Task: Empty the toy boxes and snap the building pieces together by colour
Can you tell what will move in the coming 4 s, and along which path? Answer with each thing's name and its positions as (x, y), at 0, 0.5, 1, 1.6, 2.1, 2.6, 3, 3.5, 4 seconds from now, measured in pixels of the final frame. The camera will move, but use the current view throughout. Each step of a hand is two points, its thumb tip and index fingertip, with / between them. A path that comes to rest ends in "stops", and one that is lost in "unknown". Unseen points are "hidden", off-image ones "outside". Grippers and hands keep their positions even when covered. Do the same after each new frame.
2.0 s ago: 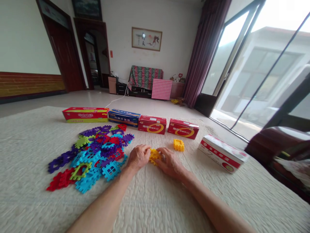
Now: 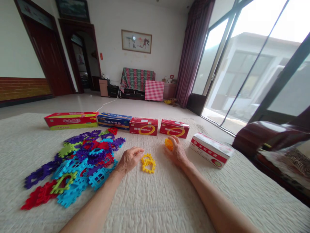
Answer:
yellow building piece: (149, 167) (149, 167) (149, 167) (149, 166) (158, 158) (155, 153) (157, 160) (158, 161) (171, 137)
left hand: (142, 153)/(145, 152) (142, 154)/(145, 153) (142, 154)/(144, 153) (137, 155)/(144, 153) (148, 165)/(150, 154) (143, 161)/(148, 155) stops
right hand: (166, 147)/(168, 138) (168, 146)/(167, 139) (168, 148)/(168, 139) (149, 175)/(145, 164) (160, 163)/(153, 156) (157, 154)/(155, 156) (158, 154)/(154, 157) (160, 168)/(156, 164) (172, 140)/(168, 135)

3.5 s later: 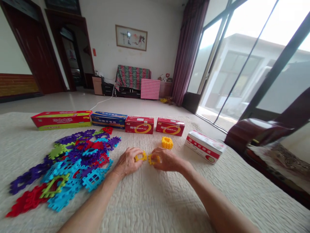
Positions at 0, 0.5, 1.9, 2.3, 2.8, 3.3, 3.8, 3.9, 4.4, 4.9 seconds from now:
yellow building piece: (155, 159) (167, 136) (168, 139) stops
yellow building piece: (140, 157) (140, 158) (140, 157) (140, 157) (140, 156) (140, 157) (140, 153) (141, 150) (148, 155) (147, 157)
left hand: (140, 160)/(145, 154) (139, 160)/(144, 154) (139, 160)/(144, 154) (139, 160)/(144, 154) (139, 160)/(144, 154) (139, 160)/(144, 154) (139, 156)/(140, 141) (139, 153)/(140, 142) (136, 148)/(139, 144) (136, 149)/(139, 145)
right hand: (156, 166)/(152, 163) (168, 138)/(164, 133) (170, 143)/(165, 135) (167, 144)/(164, 135) (164, 144)/(163, 136) (162, 142)/(163, 133) (149, 156)/(143, 151) (148, 153)/(143, 152) (143, 158)/(146, 149) (151, 157)/(147, 149)

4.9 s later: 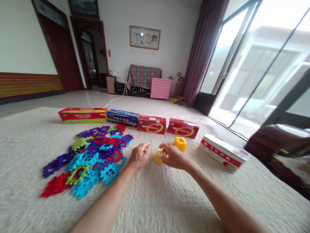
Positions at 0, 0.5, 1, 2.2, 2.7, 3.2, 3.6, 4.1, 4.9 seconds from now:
yellow building piece: (160, 157) (161, 158) (182, 137) (182, 140) stops
green open-frame building piece: (77, 175) (77, 175) (77, 175) (77, 175) (77, 175) (77, 175) (77, 175) (83, 171) (88, 162)
left hand: (150, 148)/(153, 145) (149, 150)/(153, 147) (149, 150)/(153, 148) (145, 155)/(150, 152) (138, 168)/(145, 164) (137, 162)/(144, 156) (112, 153)/(118, 145) (83, 172)/(86, 169) (83, 163)/(91, 164)
right hand: (164, 158)/(161, 149) (162, 163)/(160, 154) (186, 142)/(180, 132) (162, 156)/(156, 153) (162, 152)/(158, 152) (159, 149)/(155, 148) (148, 153)/(144, 154) (106, 167)/(102, 157) (98, 153)/(98, 150)

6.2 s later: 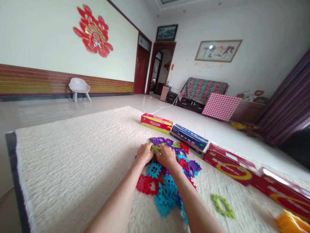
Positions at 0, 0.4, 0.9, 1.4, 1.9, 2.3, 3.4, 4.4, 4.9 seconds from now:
green building piece: (155, 149) (154, 148) (160, 145) (197, 166) (220, 193) (245, 223) stops
green building piece: hidden hidden hidden hidden hidden (155, 147) (159, 162) (223, 218) (238, 213)
green building piece: hidden hidden hidden hidden hidden hidden (155, 148) (226, 210) (222, 197)
left hand: (153, 150)/(154, 145) (152, 149)/(155, 142) (158, 144)/(161, 139) (169, 148)/(172, 145) (154, 145)/(156, 142) (153, 150)/(156, 145) (152, 148)/(155, 142) (226, 206)/(222, 204) (217, 189)/(216, 180)
right hand: (158, 151)/(157, 147) (157, 153)/(157, 144) (160, 149)/(161, 140) (193, 164)/(190, 157) (189, 166)/(184, 162) (158, 155)/(155, 147) (164, 167)/(156, 161) (233, 219)/(229, 203) (256, 223)/(245, 206)

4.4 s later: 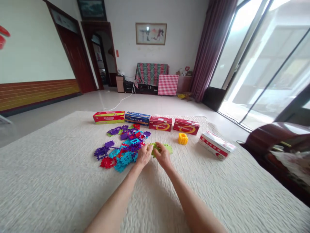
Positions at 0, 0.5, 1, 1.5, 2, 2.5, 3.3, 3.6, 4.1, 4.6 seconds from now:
green building piece: (156, 151) (161, 145) (170, 153) stops
green building piece: hidden hidden (118, 130) (118, 132) (118, 133) (142, 145) (163, 148) stops
green building piece: hidden hidden hidden hidden hidden (129, 143) (153, 142) (149, 141) hidden hidden
left hand: (150, 145)/(152, 145) (150, 139)/(150, 135) (111, 136)/(113, 134) (114, 136)/(109, 136) (112, 136)/(104, 139) (134, 143)/(129, 148) (151, 144)/(153, 139) (126, 141)/(130, 140) (119, 153)/(122, 147) (122, 132)/(126, 131)
right hand: (154, 148)/(154, 143) (161, 144)/(158, 140) (128, 134)/(124, 132) (119, 134)/(120, 133) (119, 130)/(121, 132) (143, 140)/(141, 144) (168, 146)/(166, 141) (149, 148)/(145, 147) (117, 165)/(117, 157) (133, 135)/(130, 134)

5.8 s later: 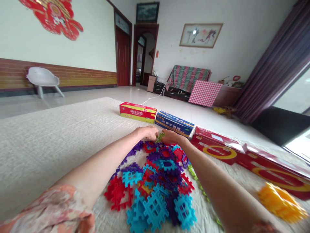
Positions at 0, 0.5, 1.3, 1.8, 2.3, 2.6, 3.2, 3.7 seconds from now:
green building piece: (160, 137) (156, 130) (224, 190) (229, 198) stops
left hand: (154, 141)/(155, 140) (154, 134)/(153, 133) (171, 182)/(176, 166) (173, 163)/(172, 164) (158, 158)/(163, 157) (147, 154)/(150, 158) (153, 155)/(152, 156) (151, 146)/(150, 153)
right hand: (162, 140)/(161, 135) (162, 131)/(157, 129) (246, 199)/(227, 183) (196, 175)/(182, 167) (172, 159)/(165, 157) (167, 160)/(165, 159) (163, 157)/(161, 154) (162, 150)/(159, 150)

